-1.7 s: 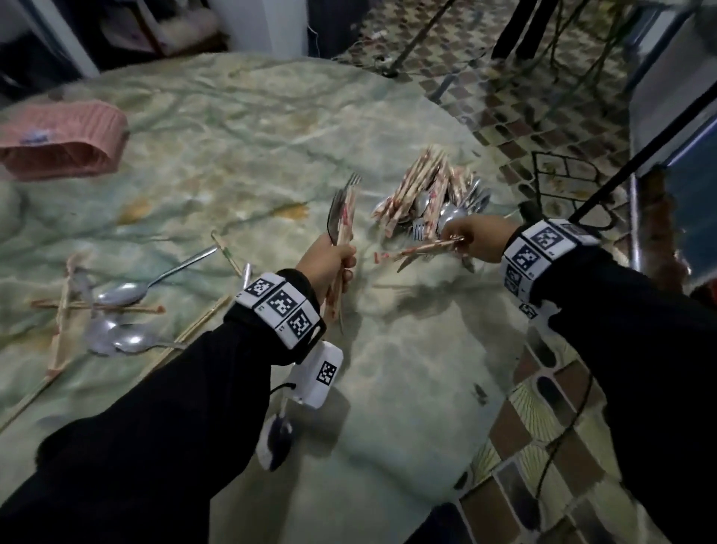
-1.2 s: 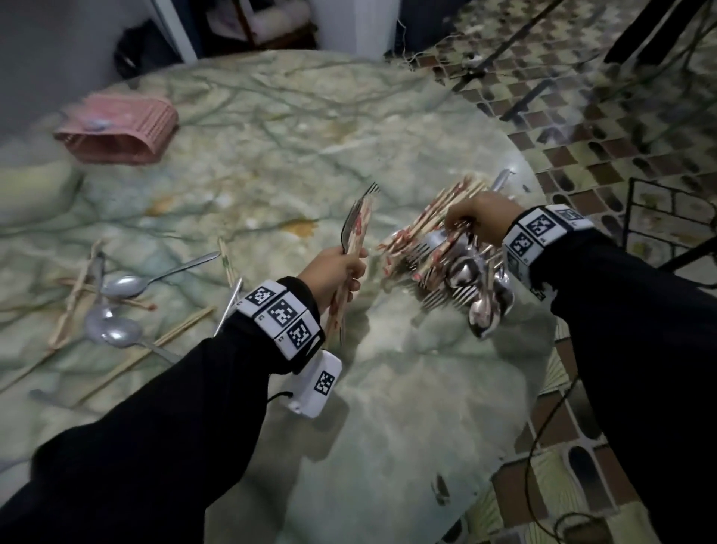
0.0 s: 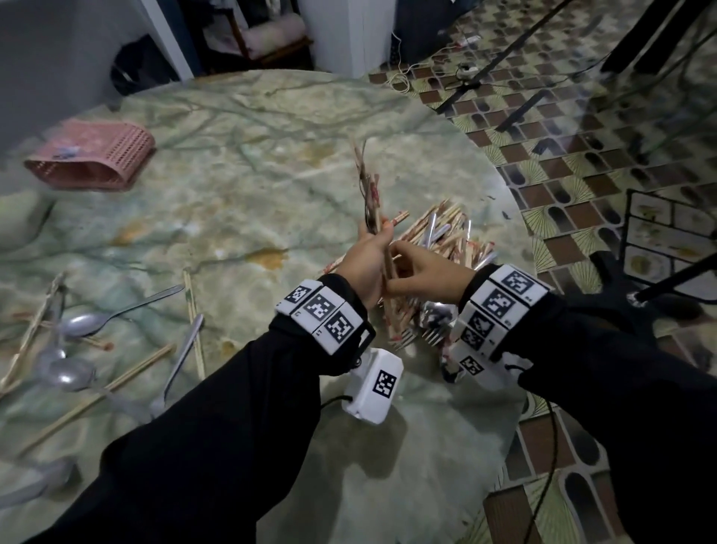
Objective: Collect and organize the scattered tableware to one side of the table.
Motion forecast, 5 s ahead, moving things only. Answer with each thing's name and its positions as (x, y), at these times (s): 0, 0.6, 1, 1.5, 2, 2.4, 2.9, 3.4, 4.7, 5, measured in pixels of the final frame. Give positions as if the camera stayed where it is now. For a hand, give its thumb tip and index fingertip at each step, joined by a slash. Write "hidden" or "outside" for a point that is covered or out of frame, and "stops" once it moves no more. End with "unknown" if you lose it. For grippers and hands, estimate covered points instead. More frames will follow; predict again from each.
pile of cutlery and chopsticks: (439, 252) (439, 252) (424, 290) (432, 285) (439, 275) (433, 276) (428, 262) stops
bunch of forks and chopsticks: (378, 230) (405, 259) hidden hidden hidden hidden hidden hidden hidden hidden
metal spoon: (163, 512) (163, 512) (163, 512) (163, 512) (163, 512) (163, 512) (163, 512) (163, 512) (95, 486) (77, 481)
left hand: (391, 222)/(386, 217) (316, 267)/(316, 251) (377, 246)/(350, 243) (414, 244)/(382, 263) (442, 274)/(400, 260) (393, 253)/(390, 263) (157, 319)/(168, 300) (102, 466)/(120, 435) outside outside
right hand: (381, 288)/(376, 265) (447, 236)/(430, 238) (431, 239)/(412, 233) (474, 254)/(491, 270) (437, 281)/(455, 302) (453, 277)/(481, 279) (274, 335)/(276, 298) (162, 466)/(150, 450) (118, 479)/(119, 473) (97, 469)/(112, 476)

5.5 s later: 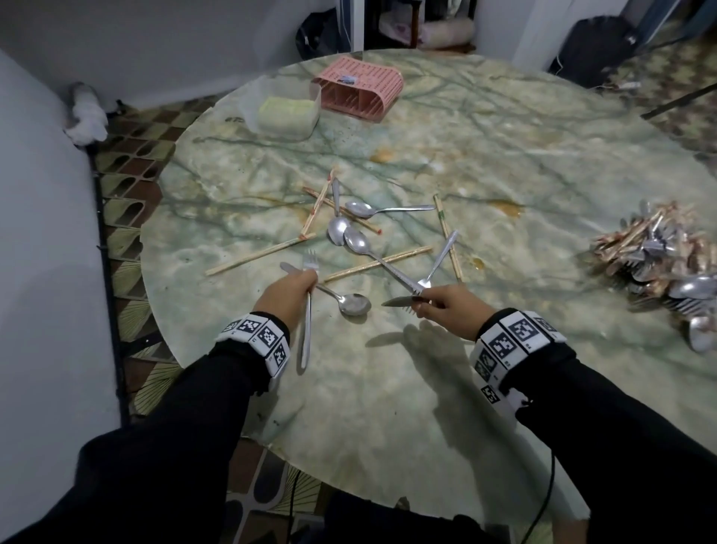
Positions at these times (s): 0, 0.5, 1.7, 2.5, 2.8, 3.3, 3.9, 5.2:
metal spoon: (414, 301) (424, 279) hidden hidden hidden hidden hidden hidden
metal fork: (308, 308) (338, 276) hidden hidden hidden hidden hidden hidden
metal fork: (437, 264) (430, 277) (392, 251) (380, 249) (385, 253) hidden hidden hidden
metal spoon: (375, 257) (375, 257) (361, 251) hidden hidden hidden hidden hidden
wooden chopsticks: (260, 255) (260, 255) hidden hidden hidden hidden hidden (283, 240)
bundle of fork, spoons and chopsticks: hidden hidden (308, 212) (334, 205) (342, 203) (341, 168) (316, 179) (270, 226)
bundle of spoons, fork and chopsticks: hidden hidden (387, 247) (375, 249) (381, 248) (411, 218) (400, 238) (315, 205)
left hand: (307, 286)/(307, 296) (334, 298)/(341, 291) (311, 220)/(315, 214) (335, 213)/(343, 216) (343, 203)/(351, 203) (344, 170)/(353, 160) (322, 178)/(322, 191) (275, 251)/(269, 247)
right hand: (413, 305)/(412, 315) (435, 276)/(419, 262) (398, 259)/(400, 250) (386, 256)/(380, 257) (389, 249)/(389, 246) (402, 229)/(405, 232) (389, 225)/(385, 240) (306, 224)/(318, 223)

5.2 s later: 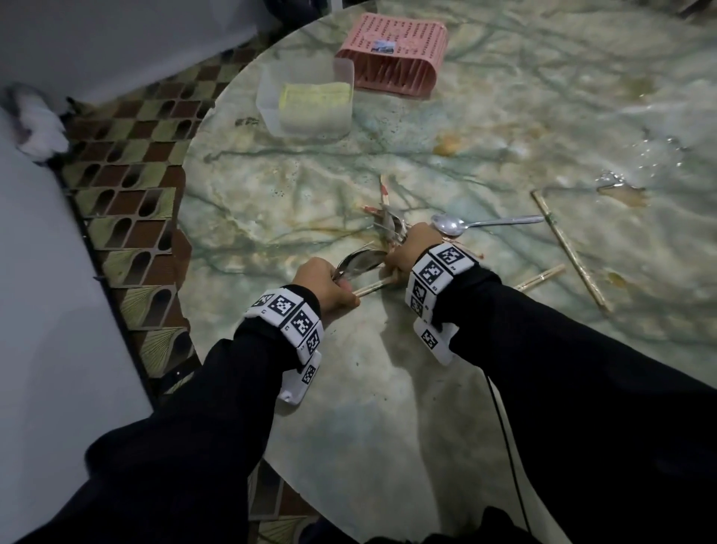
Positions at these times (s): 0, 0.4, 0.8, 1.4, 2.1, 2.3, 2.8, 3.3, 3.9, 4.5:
wooden chopsticks: (388, 213) (397, 214) (445, 223) hidden hidden hidden hidden hidden hidden hidden
wooden chopsticks: (367, 288) (371, 292) (389, 280) (448, 246) hidden hidden hidden hidden hidden hidden
wooden chopsticks: (420, 230) (420, 230) (420, 230) (420, 230) (420, 230) (436, 237) (434, 243) (434, 246) (455, 209) hidden
wooden chopsticks: (532, 280) (532, 280) (532, 280) (532, 280) (532, 280) (474, 307) (484, 303) (486, 316) (513, 316) hidden
bundle of fork, spoons and chopsticks: (345, 271) (351, 283) (364, 278) (417, 249) (421, 221) (424, 224) (429, 230) (423, 232) (448, 216) (529, 203)
bundle of spoons, fork and chopsticks: (395, 233) (418, 243) (469, 262) (543, 298) (529, 293) (524, 290) (512, 285) (515, 289) (530, 308) (621, 291)
left hand: (357, 302)/(350, 299) (351, 299)/(347, 302) (364, 291)/(361, 306) (436, 254)/(419, 273) (411, 232)/(417, 230) (412, 234)/(416, 233) (416, 237)/(412, 236) (415, 248)/(402, 246) (470, 225)/(445, 237) (549, 203)/(527, 224)
right hand: (389, 260)/(401, 256) (420, 275)/(423, 267) (459, 275)/(461, 276) (514, 307)/(521, 302) (488, 293)/(501, 293) (488, 291)/(498, 299) (488, 298)/(502, 302) (497, 297)/(511, 304) (523, 308)/(518, 309) (611, 307)/(611, 289)

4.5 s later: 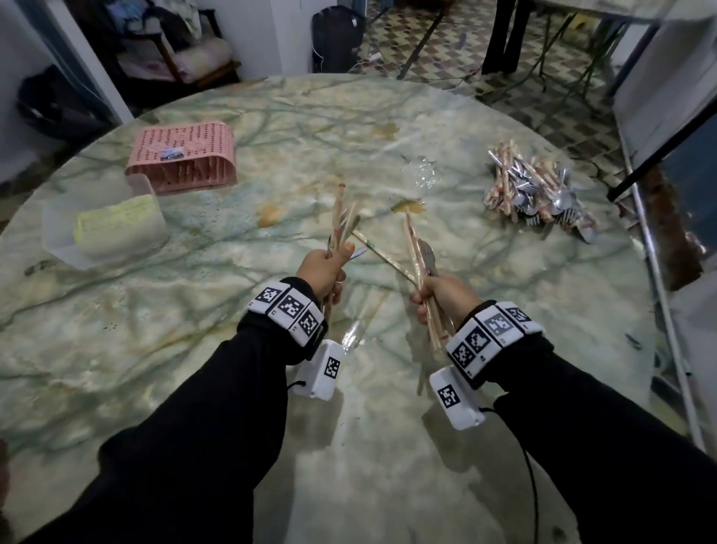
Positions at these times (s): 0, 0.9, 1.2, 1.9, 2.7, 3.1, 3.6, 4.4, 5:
metal spoon: (356, 254) (356, 254) (356, 254) (365, 230) (432, 248) hidden hidden hidden hidden
bundle of fork, spoons and chopsticks: (337, 247) (270, 271) (263, 267) (293, 217) (375, 215) (384, 220) (457, 200) (472, 190) (480, 182)
bundle of spoons, fork and chopsticks: (426, 283) (389, 248) (383, 253) (417, 243) (497, 251) (502, 245) (543, 210) (526, 180) hidden
left hand: (351, 241)/(343, 263) (294, 280)/(270, 285) (285, 283)/(261, 282) (311, 227)/(309, 227) (389, 202)/(385, 212) (401, 199)/(390, 206) (462, 207)/(466, 202) (474, 200)/(481, 194) (488, 200)/(493, 193)
right hand: (427, 296)/(420, 284) (394, 265)/(397, 256) (391, 267)/(396, 264) (422, 264)/(432, 269) (487, 264)/(490, 268) (518, 268)/(512, 265) (565, 207)/(560, 206) (542, 171)/(519, 172) (546, 172)/(517, 163)

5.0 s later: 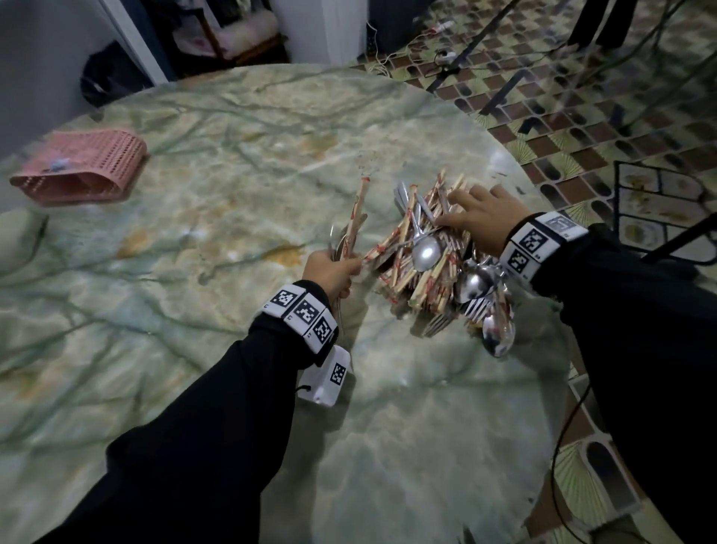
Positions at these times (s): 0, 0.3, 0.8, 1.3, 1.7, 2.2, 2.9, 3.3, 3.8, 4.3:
pile of cutlery and chopsticks: (439, 258) (439, 258) (443, 255) (450, 259) (452, 265) (452, 265) (452, 265) (435, 271) (444, 259) (460, 259)
bundle of fork, spoons and chopsticks: (345, 247) (356, 219) (376, 216) (393, 224) (373, 206) (422, 117) (420, 191) hidden hidden hidden
left hand: (357, 270)/(358, 265) (366, 229)/(369, 231) (386, 232)/(389, 236) (406, 238)/(409, 242) (390, 214)/(395, 217) (450, 122)/(456, 120) (306, 240)/(314, 230) (400, 242)/(374, 229) (407, 253)/(389, 241) (463, 264)/(418, 233)
right hand: (467, 236)/(430, 217) (463, 222)/(437, 216) (457, 250)/(438, 236) (442, 253)/(420, 245) (456, 248)/(423, 215) (409, 217)/(405, 176) (433, 180)/(422, 181) (413, 240)/(391, 223) (503, 224)/(517, 211) (479, 264)/(483, 283)

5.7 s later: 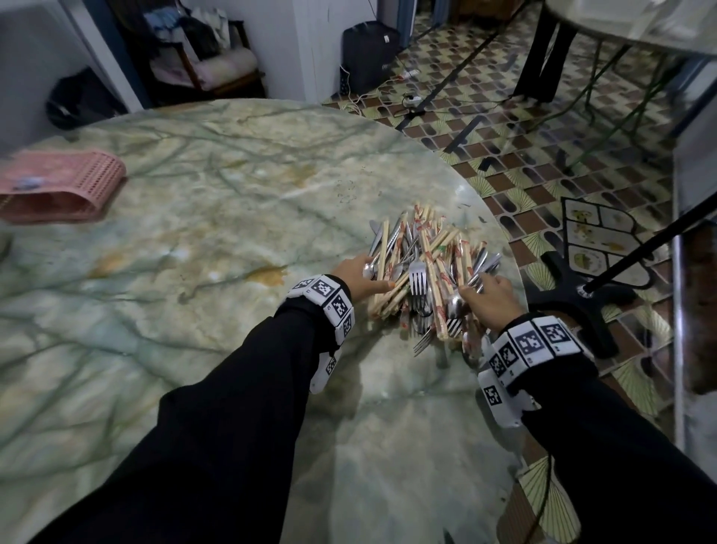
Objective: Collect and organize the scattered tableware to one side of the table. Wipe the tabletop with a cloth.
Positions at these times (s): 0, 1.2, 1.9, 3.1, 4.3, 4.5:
pink plastic cutlery basket: (61, 186) (61, 186) (61, 186) (68, 188) (72, 240) (125, 303)
pile of cutlery and chopsticks: (429, 275) (384, 265) stops
left hand: (393, 287)/(374, 262) outside outside (78, 199)/(88, 197) (79, 267)/(63, 267) (96, 295)/(121, 274)
right hand: (459, 286)/(475, 277) (40, 443)/(75, 375) (52, 448)/(86, 382) (53, 443)/(73, 348) (71, 282)/(110, 278) (171, 296)/(182, 317)

